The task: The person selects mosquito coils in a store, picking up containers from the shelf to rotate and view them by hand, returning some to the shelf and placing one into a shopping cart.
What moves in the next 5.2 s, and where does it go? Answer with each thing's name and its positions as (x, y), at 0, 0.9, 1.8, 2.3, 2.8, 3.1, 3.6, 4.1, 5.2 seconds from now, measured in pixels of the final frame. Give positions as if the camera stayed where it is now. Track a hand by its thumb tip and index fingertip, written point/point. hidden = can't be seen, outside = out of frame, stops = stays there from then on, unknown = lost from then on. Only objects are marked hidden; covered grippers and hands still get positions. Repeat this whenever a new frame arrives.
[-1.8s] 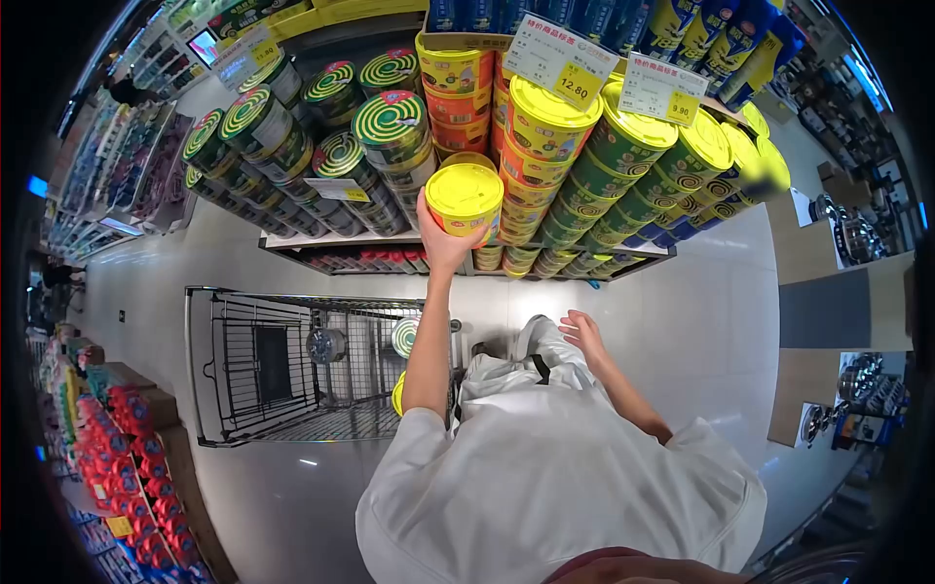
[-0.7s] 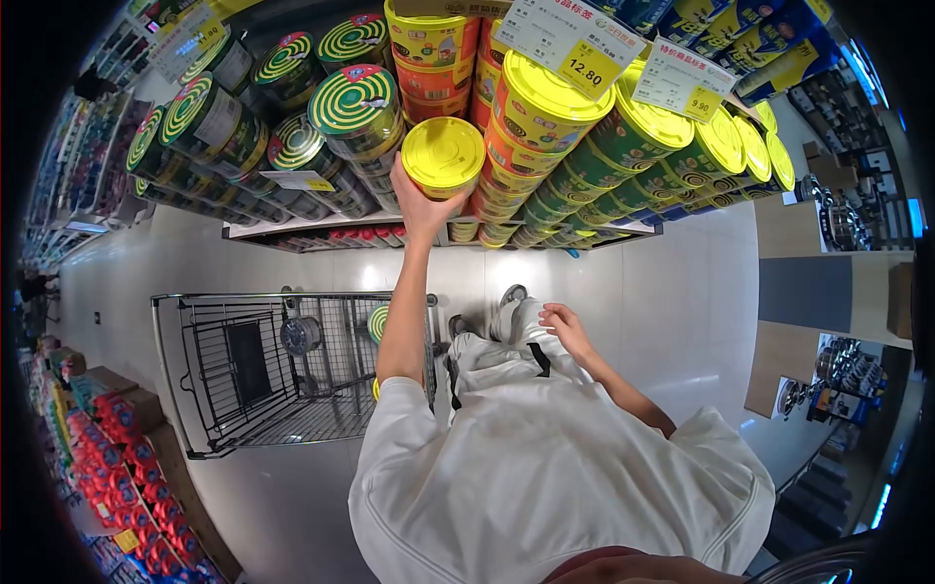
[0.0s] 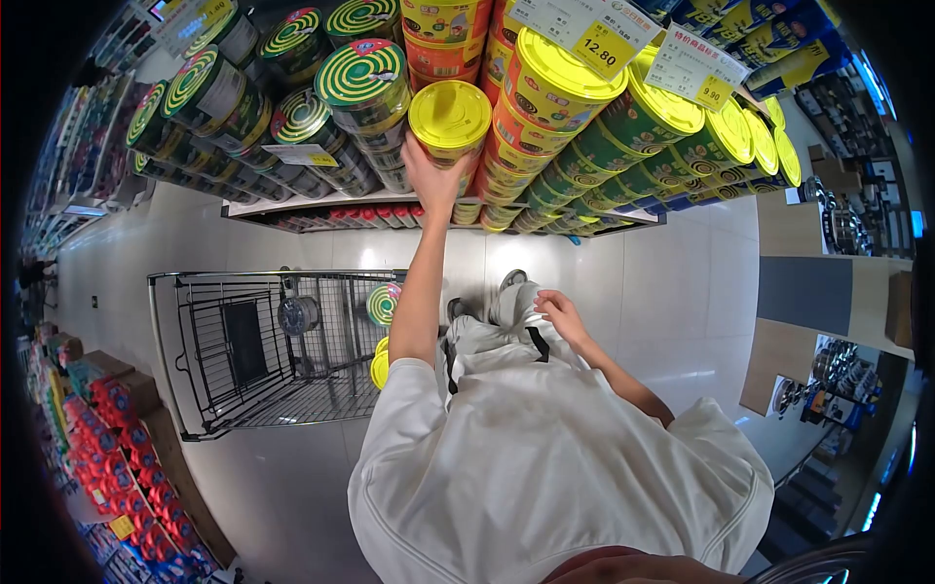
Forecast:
yellow and orange mosquito coil tub: (380, 369) (380, 369) (382, 369) (360, 355) (435, 380) (452, 399) (472, 390) (488, 328) (488, 293)
left hand: (469, 154)/(411, 130) (427, 229)/(393, 219) (404, 362)/(358, 361) (366, 365)/(314, 330) (399, 404)/(350, 264) (402, 414)/(380, 270) (413, 367)/(409, 259) (453, 334)/(426, 281) (439, 325)/(398, 271)
right hand: (542, 301)/(538, 295) (529, 314)/(523, 308) (502, 324)/(497, 316) (467, 314)/(458, 301) (485, 327)/(469, 287) (516, 327)/(486, 297) (520, 330)/(475, 295) (535, 303)/(506, 266) (535, 257)/(490, 230)

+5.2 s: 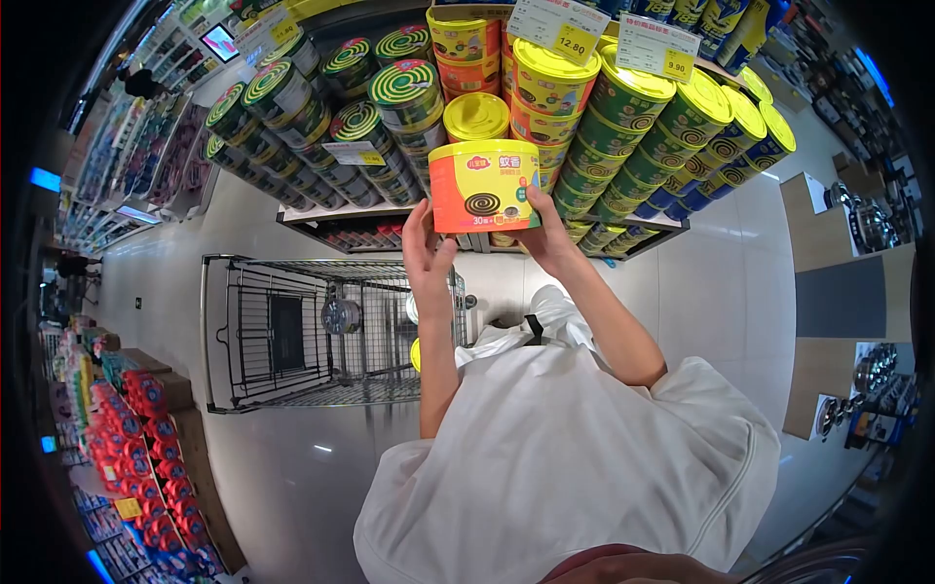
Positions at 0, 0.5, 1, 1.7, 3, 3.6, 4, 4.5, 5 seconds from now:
yellow and orange mosquito coil tub: (485, 187) (485, 209) (472, 209) (486, 212) (478, 214) (489, 209) (480, 204) (462, 151) (472, 123)
left hand: (453, 237)/(425, 203) (414, 233)/(460, 205) (420, 233)/(442, 198) (419, 227)/(459, 202) (417, 241)/(458, 211) (466, 225)/(453, 202) (504, 232)/(453, 197) (492, 173)/(422, 155) (501, 142)/(434, 124)
right hand: (530, 183)/(501, 184) (530, 200)/(460, 214) (534, 211)/(523, 193) (553, 210)/(506, 203) (546, 209)/(479, 225) (535, 218)/(514, 198) (532, 222)/(508, 188) (537, 206)/(533, 191) (587, 278)/(586, 272)

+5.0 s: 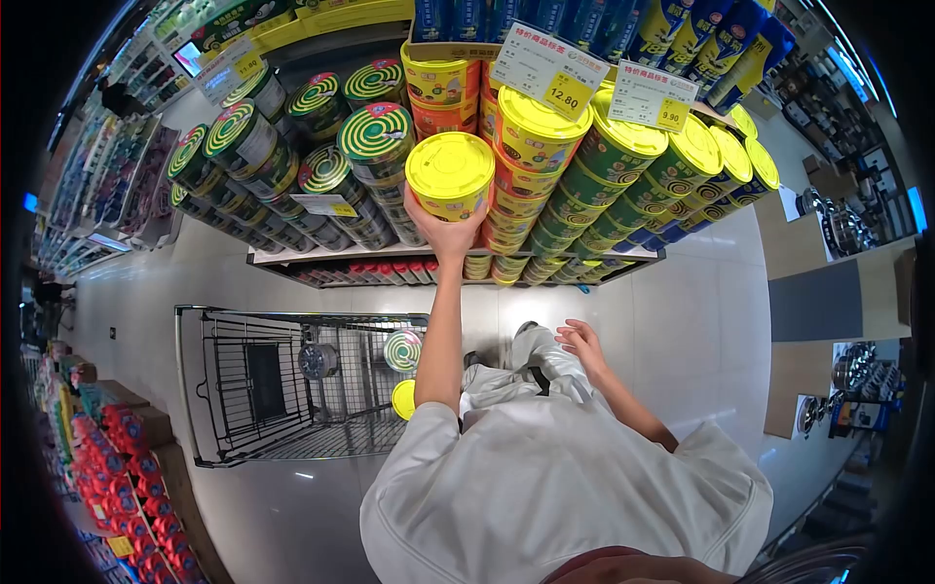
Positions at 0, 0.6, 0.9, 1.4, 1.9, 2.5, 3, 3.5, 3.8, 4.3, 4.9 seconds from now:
yellow and orange mosquito coil tub: (450, 178) (448, 156) stops
yellow and orange mosquito coil tub: (405, 399) (405, 399) (405, 399) (405, 399) (405, 399) (405, 399) (412, 395) (406, 398) (388, 398) (391, 364) (465, 359)
left hand: (482, 202)/(411, 183) (479, 186)/(410, 165) (482, 178)/(415, 163) (468, 248)/(431, 236) (450, 344)/(471, 332) (409, 388)/(404, 386) (430, 391)/(387, 394) (423, 395)/(380, 400) (404, 401)/(356, 409) (381, 398)/(326, 344) (425, 378)/(423, 268)
right hand: (568, 331)/(566, 322) (560, 332)/(559, 323) (559, 331)/(558, 323) (548, 330)/(545, 320) (459, 355)/(447, 347) (430, 386)/(426, 403) (521, 360)/(517, 366) (523, 368)/(519, 372) (500, 357)/(494, 359) (441, 344)/(430, 318) (492, 340)/(469, 314)

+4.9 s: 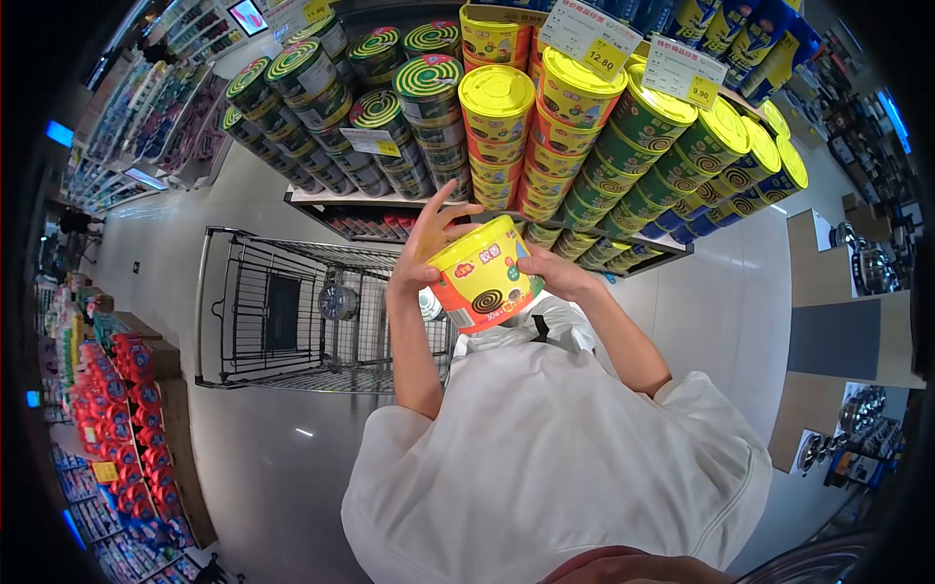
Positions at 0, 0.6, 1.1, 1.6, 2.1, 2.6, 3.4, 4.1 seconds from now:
yellow and orange mosquito coil tub: (484, 274) (492, 219) (474, 209) (485, 205) (486, 209) (483, 214) (482, 227) (491, 218)
left hand: (441, 273)/(457, 183) (448, 224)/(442, 198) (421, 221)/(444, 195) (429, 216)/(459, 196) (437, 227)/(461, 209) (450, 231)/(448, 209) (421, 242)/(481, 211) (434, 239)/(451, 213)
right hand: (512, 260)/(494, 244) (519, 220)/(511, 194) (503, 222)/(506, 175) (516, 209)/(511, 186) (523, 211)/(511, 198) (519, 217)/(512, 199) (537, 217)/(514, 205) (546, 226)/(517, 205)

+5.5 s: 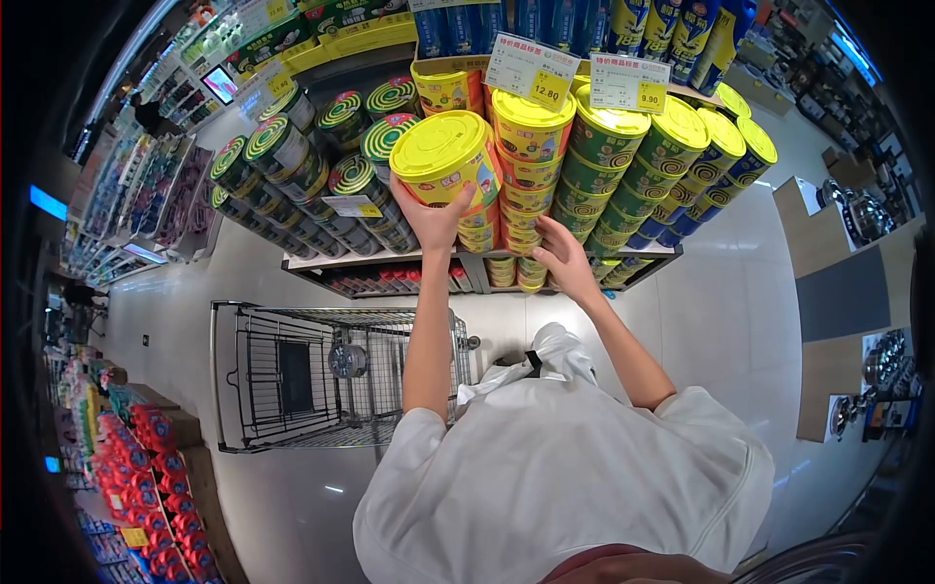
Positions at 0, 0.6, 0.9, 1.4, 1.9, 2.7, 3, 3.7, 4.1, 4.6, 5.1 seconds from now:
yellow and orange mosquito coil tub: (446, 165) (449, 128) stops
green mosquito coil tub with spiral lid: (414, 360) (414, 360) (414, 360) (414, 360) (414, 360) (414, 360) (414, 360) (386, 303) (351, 319) (264, 371) (362, 375)
left hand: (473, 186)/(406, 159) (477, 153)/(410, 126) (479, 152)/(415, 120) (483, 149)/(415, 118) (467, 175)/(409, 159) (422, 359)/(447, 341) (432, 350)/(423, 354) (444, 345)/(407, 342) (419, 368)/(376, 367) (383, 369)/(347, 327) (393, 351)/(387, 275)
right hand: (534, 251)/(540, 218) (571, 278)/(579, 256) (563, 284)/(570, 262) (561, 294)/(567, 271) (549, 292)/(553, 270) (479, 342)/(476, 334) (520, 345)/(519, 338) (559, 368)/(557, 361) (538, 348)/(533, 338) (444, 318)/(432, 303) (461, 310)/(450, 296)

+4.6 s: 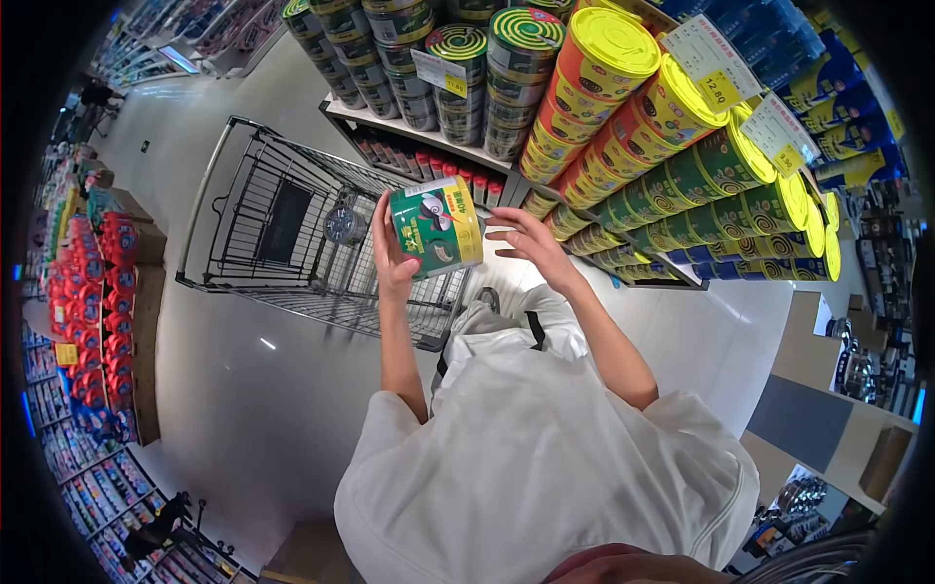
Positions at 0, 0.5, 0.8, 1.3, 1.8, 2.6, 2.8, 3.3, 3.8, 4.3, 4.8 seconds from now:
green mosquito coil tub with spiral lid: (435, 226) (489, 226) (499, 213) (494, 190) (491, 193) (499, 192) (498, 192) (503, 191) (513, 190) (522, 191) (511, 188)
left hand: (418, 259)/(388, 193) (458, 248)/(479, 158) (456, 200)/(481, 149) (435, 207)/(482, 181) (440, 206)/(473, 185) (459, 202)/(485, 182) unknown
right hand: (508, 234)/(496, 211) (543, 237)/(522, 214) (571, 222)/(525, 214) (562, 234)/(522, 217) (553, 241)/(568, 200) (536, 250)/(563, 202) (536, 250)/(561, 201) (540, 244)/(564, 203) (559, 238)/(572, 205) (614, 240)/(552, 208) (610, 226)/(567, 210)

